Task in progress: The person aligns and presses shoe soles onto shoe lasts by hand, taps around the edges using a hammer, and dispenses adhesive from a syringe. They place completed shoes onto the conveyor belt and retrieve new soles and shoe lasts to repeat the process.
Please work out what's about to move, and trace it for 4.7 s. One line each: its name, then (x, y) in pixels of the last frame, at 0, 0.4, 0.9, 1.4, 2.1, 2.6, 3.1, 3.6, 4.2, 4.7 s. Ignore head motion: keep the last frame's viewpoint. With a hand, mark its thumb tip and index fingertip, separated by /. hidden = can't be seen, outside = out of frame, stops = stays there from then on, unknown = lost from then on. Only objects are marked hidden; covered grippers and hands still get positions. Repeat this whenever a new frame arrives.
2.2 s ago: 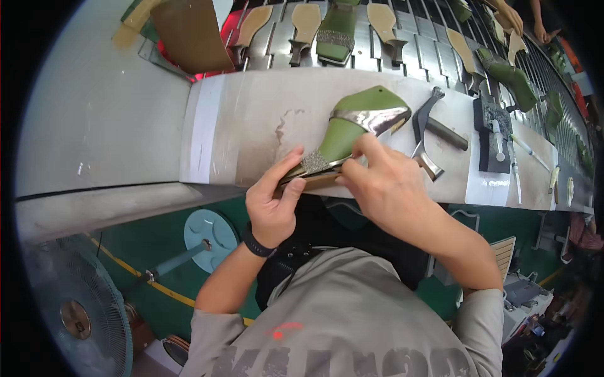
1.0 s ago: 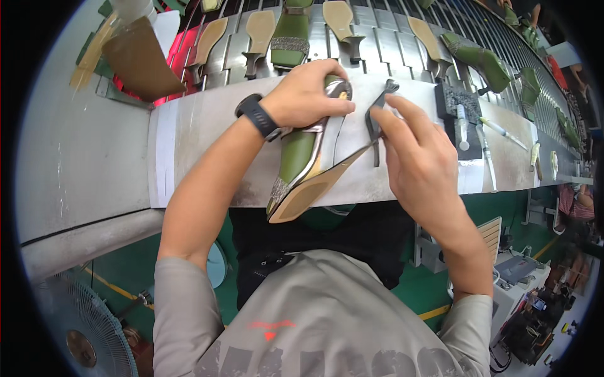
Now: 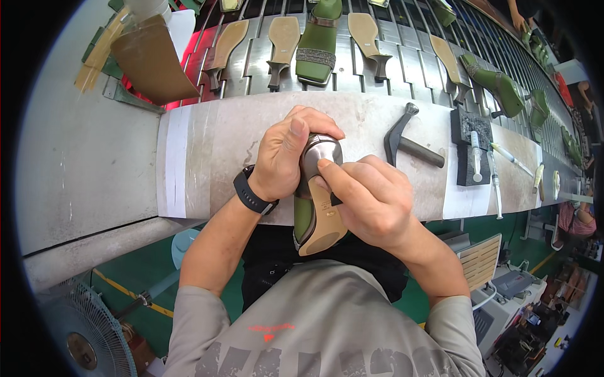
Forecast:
green shoe last with silver heeled sandal and tan sole: (317, 190) (319, 180) (329, 169) (332, 170) (329, 165) (294, 207) (294, 206) (294, 202) (292, 192) (322, 161)
dark cobbler's hammer: (401, 141) (401, 141) (401, 141) (401, 141) (401, 141) (401, 141) (401, 141) (401, 141) (401, 141) (390, 147)
left hand: (297, 116)/(338, 136) (324, 96)/(339, 109) (346, 81)/(344, 92) (344, 79)/(343, 90) (325, 70)/(328, 83) (296, 224)/(281, 188) (298, 221)/(288, 192) (301, 221)/(289, 199) (309, 219)/(295, 199) (334, 181)/(314, 120)
right hand: (334, 187)/(327, 160) (339, 144)/(334, 126) (328, 130)/(340, 118) (342, 136)/(357, 141) (321, 125)/(349, 127) (308, 212)/(305, 180) (304, 212)/(299, 185) (308, 213)/(304, 190) (313, 210)/(303, 186) (407, 149)/(395, 126)

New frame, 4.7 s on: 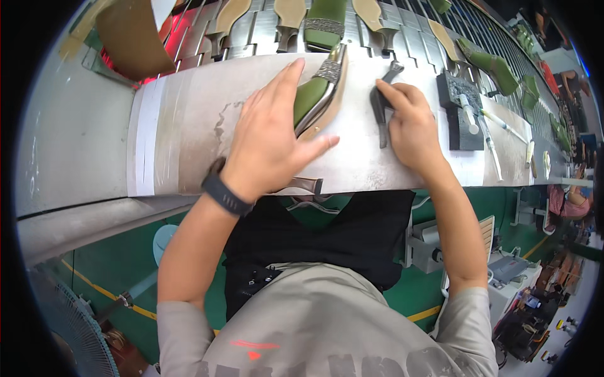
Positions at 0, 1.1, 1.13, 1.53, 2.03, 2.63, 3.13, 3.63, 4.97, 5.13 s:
green shoe last with silver heeled sandal and tan sole: (310, 111) (329, 119) (328, 119) (327, 123) (325, 124) (309, 126) (305, 126) (306, 124) (310, 101) (335, 133)
dark cobbler's hammer: (381, 104) (416, 79) (415, 77) (412, 89) (391, 139) (357, 170) (337, 201) (332, 197) (415, 122) (506, 239)
left hand: (323, 135)/(300, 68) (323, 148)/(339, 71) (323, 149)/(339, 70) (325, 145)/(336, 69) (324, 145)/(336, 65) (305, 152)/(317, 79) (297, 131)/(302, 99) (296, 125)/(300, 94) (345, 151)/(338, 16) (363, 165)/(372, 50)
right hand: (399, 109)/(385, 84) (382, 95)/(375, 82) (380, 93)/(373, 81) (380, 103)/(375, 88) (360, 145)/(369, 118) (332, 170)/(343, 138) (315, 204)/(317, 167) (313, 197)/(309, 169) (379, 111)/(377, 97) (461, 244)/(476, 186)

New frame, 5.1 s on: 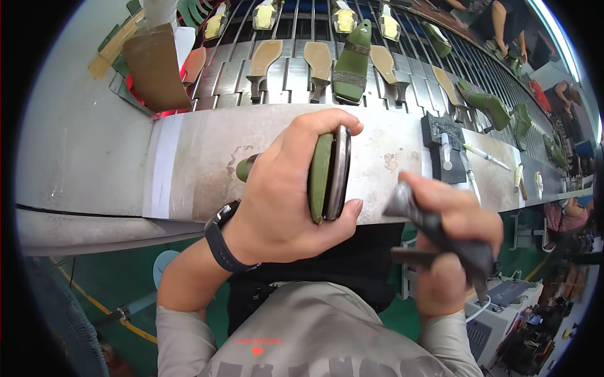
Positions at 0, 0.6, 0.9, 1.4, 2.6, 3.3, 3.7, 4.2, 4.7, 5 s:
green shoe last with silver heeled sandal and tan sole: (326, 177) (277, 207) (273, 180) (272, 181) (274, 178) (275, 179) (274, 179) (271, 176) (273, 180) (275, 180)
dark cobbler's hammer: (444, 240) (420, 274) (360, 247) (357, 213) (357, 209) (344, 155) (333, 141) (355, 196) (336, 158) (328, 136)
left hand: (347, 200)/(351, 119) (341, 256)/(329, 234) (302, 221)/(285, 203) (315, 227)/(290, 206) (309, 226)/(294, 213) (307, 232)/(300, 222) (307, 233)/(303, 223) (300, 227)/(296, 216) (304, 237)/(300, 225) (307, 237)/(303, 225)
right hand: (414, 249)/(422, 208) (372, 296)/(371, 257) (335, 243)/(333, 228) (342, 212)/(334, 194) (338, 211)/(332, 194) (309, 165)/(306, 156) (300, 145)/(301, 137) (326, 201)/(322, 185) (306, 162)/(304, 154) (296, 142)/(298, 138)

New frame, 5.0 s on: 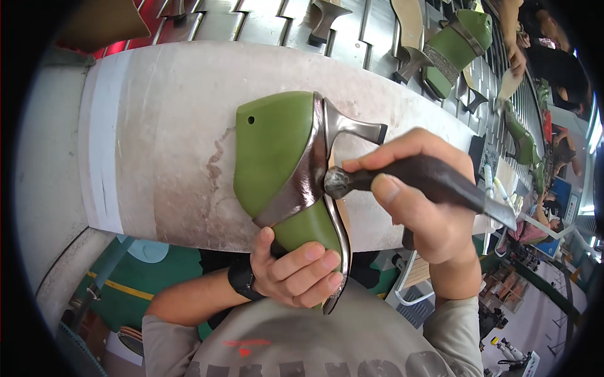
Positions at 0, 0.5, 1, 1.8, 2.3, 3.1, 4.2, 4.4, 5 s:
green shoe last with silver heeled sandal and tan sole: (293, 184) (297, 186) (292, 188) (329, 17) outside stops
dark cobbler's hammer: (420, 179) (423, 163) (411, 145) (399, 178) stops
green shoe last with sandal upper and yellow glued underside: hidden hidden hidden (502, 15) (502, 15) (502, 15) (289, 180) (180, 72) (248, 84)
tan sole with metallic heel: (471, 83) (471, 83) (471, 83) (471, 83) (471, 83) (497, 16) (361, 274) (307, 158) (350, 149)
left hand: (330, 271)/(335, 270) (332, 258)/(335, 260) (330, 246)/(326, 246) (217, 156)/(221, 106) (271, 206)/(265, 183) (238, 226)/(223, 214) (302, 282)/(332, 291) (223, 240)/(167, 189) (184, 250)/(216, 105)
right hand: (376, 180)/(371, 162) (374, 179)/(368, 170) (374, 143)/(364, 139) (398, 62)/(349, 29) (463, 5)/(464, 6) (490, 22)/(500, 28) (393, 292)/(353, 264) (316, 140)/(295, 134) (417, 153)/(424, 118)

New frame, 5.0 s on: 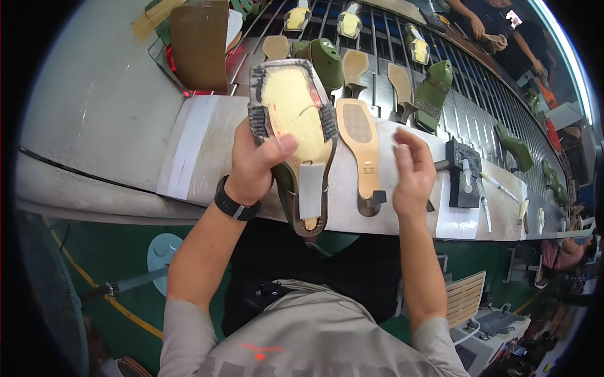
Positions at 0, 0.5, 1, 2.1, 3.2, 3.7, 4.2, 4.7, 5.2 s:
green shoe last with sandal upper and yellow glued underside: (294, 141) (284, 140) (290, 135) (321, 161) (323, 184) (342, 179) (338, 171) (337, 171) (280, 218)
tan sole with metallic heel: (362, 153) (361, 149) (376, 198) (329, 229) (315, 237) (342, 223) (369, 178) (335, 225) (263, 271)
left hand: (288, 135)/(302, 102) (266, 114)/(286, 92) (265, 97)/(278, 91) (284, 160)/(320, 122) (298, 193)/(318, 144) (266, 138)/(356, 136) (313, 94)/(360, 76) (285, 175)/(323, 134) (250, 233)/(199, 211)
right hand: (399, 142)/(402, 128) (356, 174)/(362, 188) (383, 257)/(388, 245) (333, 238)/(308, 242) (323, 250)/(299, 256) (359, 232)/(322, 231) (391, 170)/(345, 170) (367, 230)/(319, 237) (263, 288)/(278, 290)

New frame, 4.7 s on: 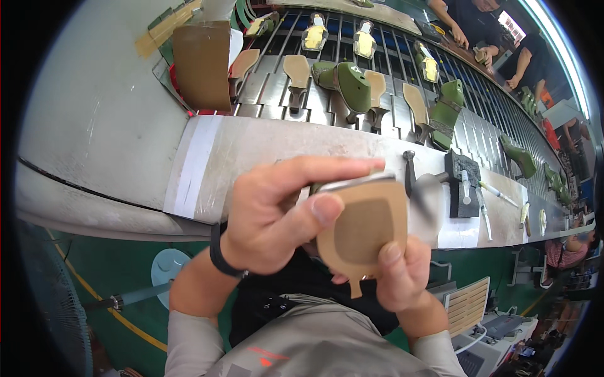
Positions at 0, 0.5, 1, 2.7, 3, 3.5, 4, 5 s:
green shoe last with sandal upper and yellow glued underside: (349, 187) (303, 232) (282, 214) (345, 219) (331, 222) (325, 212) (321, 209) (329, 201)
tan sole with metallic heel: (362, 236) (305, 277) (266, 246) (344, 225) (344, 237) (336, 231) (335, 225) (353, 208)
left hand: (338, 199)/(356, 164) (310, 243)/(263, 228) (231, 177)/(222, 174) (272, 144)/(313, 155) (333, 142)/(354, 173) (310, 146)/(348, 177) (332, 135)/(350, 163) (362, 128)/(355, 141)
right hand: (389, 238)/(348, 246) (303, 291)/(313, 293) (301, 259)/(312, 258) (399, 253)/(398, 241) (354, 218)/(355, 180) (349, 221)/(347, 195) (346, 191)/(346, 174) (332, 173)/(339, 160)

